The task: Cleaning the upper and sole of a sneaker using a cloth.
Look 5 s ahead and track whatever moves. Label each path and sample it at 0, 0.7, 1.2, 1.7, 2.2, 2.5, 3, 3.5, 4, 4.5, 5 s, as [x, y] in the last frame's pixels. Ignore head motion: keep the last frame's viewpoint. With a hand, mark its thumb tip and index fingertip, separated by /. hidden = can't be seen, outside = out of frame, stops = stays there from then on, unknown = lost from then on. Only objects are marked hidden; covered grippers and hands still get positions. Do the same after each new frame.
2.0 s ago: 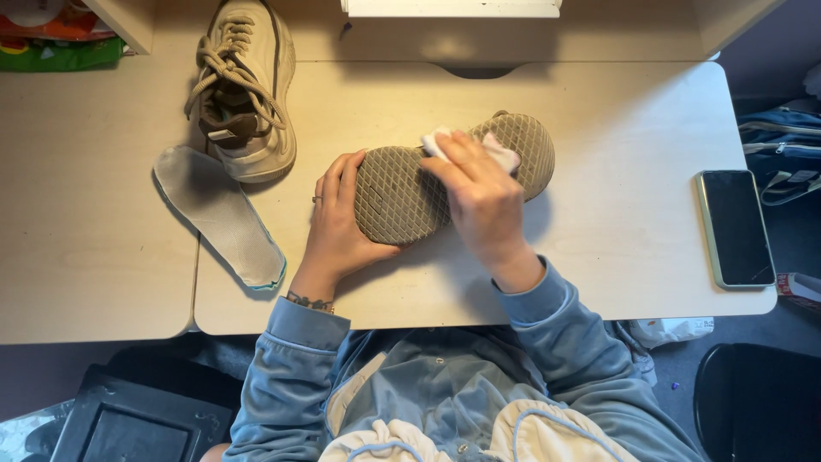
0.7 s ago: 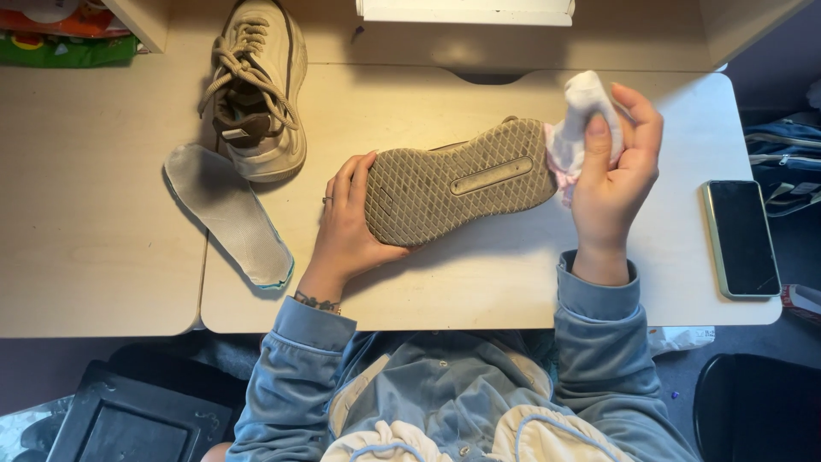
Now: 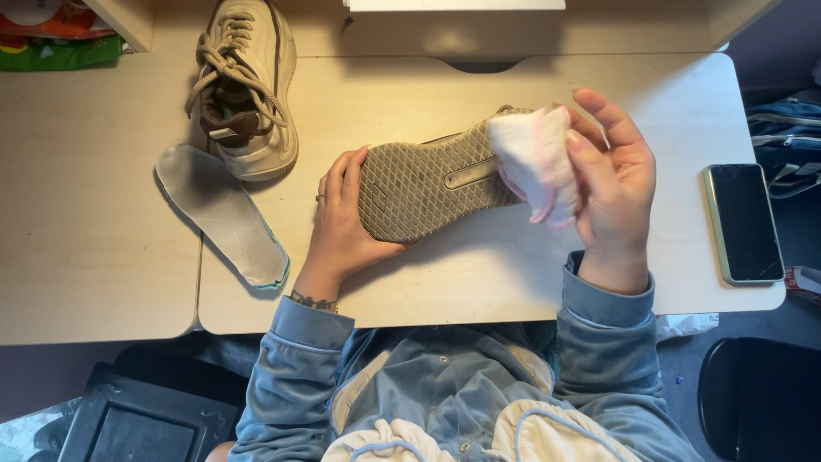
white cloth with pink edging: [535, 160] [476, 316] [501, 253] [517, 201] [532, 193] [501, 154] [488, 135] [509, 153] [512, 167] [501, 129] [499, 120]
right hand: [574, 138]/[582, 99] [429, 261]/[440, 253] [560, 219]/[536, 238] [562, 168]/[557, 186] [514, 83]/[549, 145] [534, 66]/[554, 107] [497, 164]/[492, 137] [529, 164]/[513, 111] [530, 157]/[511, 154] [521, 136]/[548, 135] [519, 148]/[526, 124]

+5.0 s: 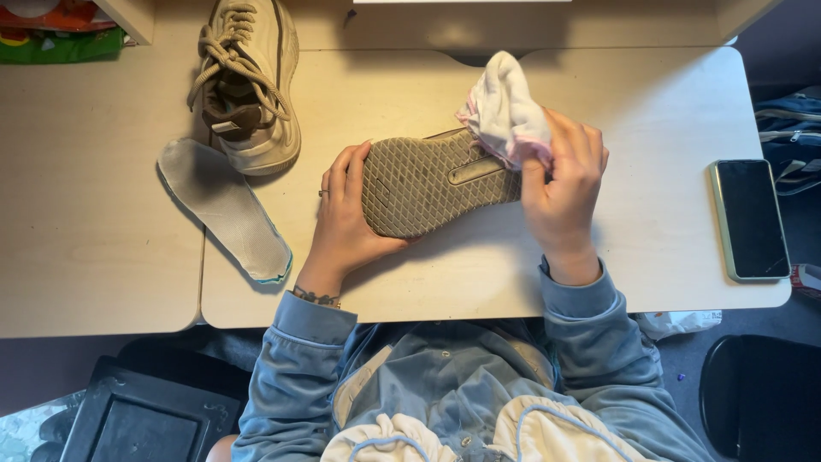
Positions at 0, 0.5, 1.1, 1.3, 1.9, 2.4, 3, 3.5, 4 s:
white cloth with pink edging: [505, 113] [703, 75] [528, 134] [527, 137] [542, 126] [497, 128] [543, 123] [571, 118] [524, 131]
right hand: [525, 141]/[532, 116] [715, 124]/[711, 103] [479, 185]/[534, 95] [497, 210]/[519, 113] [558, 120]/[558, 90] [499, 149]/[504, 112] [548, 138]/[549, 105] [568, 135]/[582, 98] [530, 154]/[531, 119]

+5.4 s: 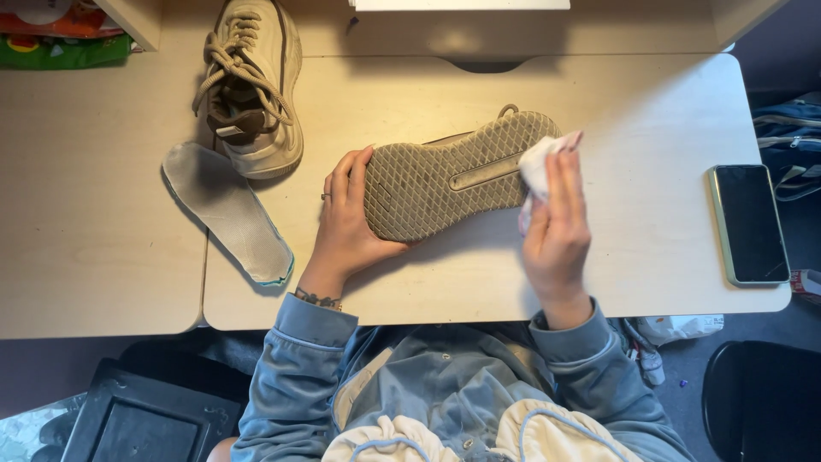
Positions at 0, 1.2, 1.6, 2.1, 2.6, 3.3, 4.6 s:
white cloth with pink edging: [543, 167] [457, 152] [399, 207] [565, 145] [490, 131] [421, 142] [554, 184]
left hand: [405, 245]/[367, 149] [408, 245]/[366, 151] [408, 247]/[370, 153] [409, 248]/[372, 150] [409, 248]/[365, 148] [398, 236]/[290, 155] [407, 230]/[280, 157]
right hand: [542, 197]/[549, 160] [457, 187]/[449, 157] [404, 222]/[389, 207] [582, 172]/[568, 142] [494, 158]/[482, 135] [427, 166]/[409, 142] [575, 201]/[545, 198]

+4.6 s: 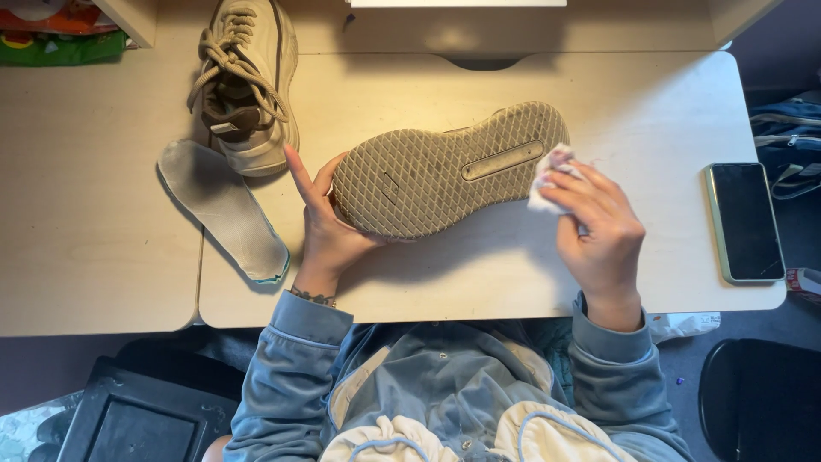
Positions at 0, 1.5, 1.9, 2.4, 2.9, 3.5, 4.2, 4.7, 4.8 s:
beige sneaker with brown trim: [452, 173] [466, 196] [469, 196] [461, 197] [470, 191] [465, 194] [465, 197] [459, 226] [455, 231]
white cloth with pink edging: [552, 180] [437, 193] [451, 173] [568, 221] [473, 259] [453, 273] [599, 195] [582, 228] [577, 246]
left hand: [404, 226]/[277, 151] [400, 220]/[393, 189] [395, 207]/[394, 179] [384, 192]/[382, 169] [393, 200]/[386, 177] [392, 207]/[382, 184] [376, 233]/[387, 234] [366, 255]/[378, 252] [367, 258]/[375, 256]
right hand: [572, 197]/[543, 193] [456, 214]/[431, 197] [444, 209]/[423, 189] [578, 218]/[580, 164] [473, 264]/[478, 238] [455, 272]/[459, 241] [603, 183]/[604, 151] [536, 248]/[574, 192] [533, 259]/[570, 213]

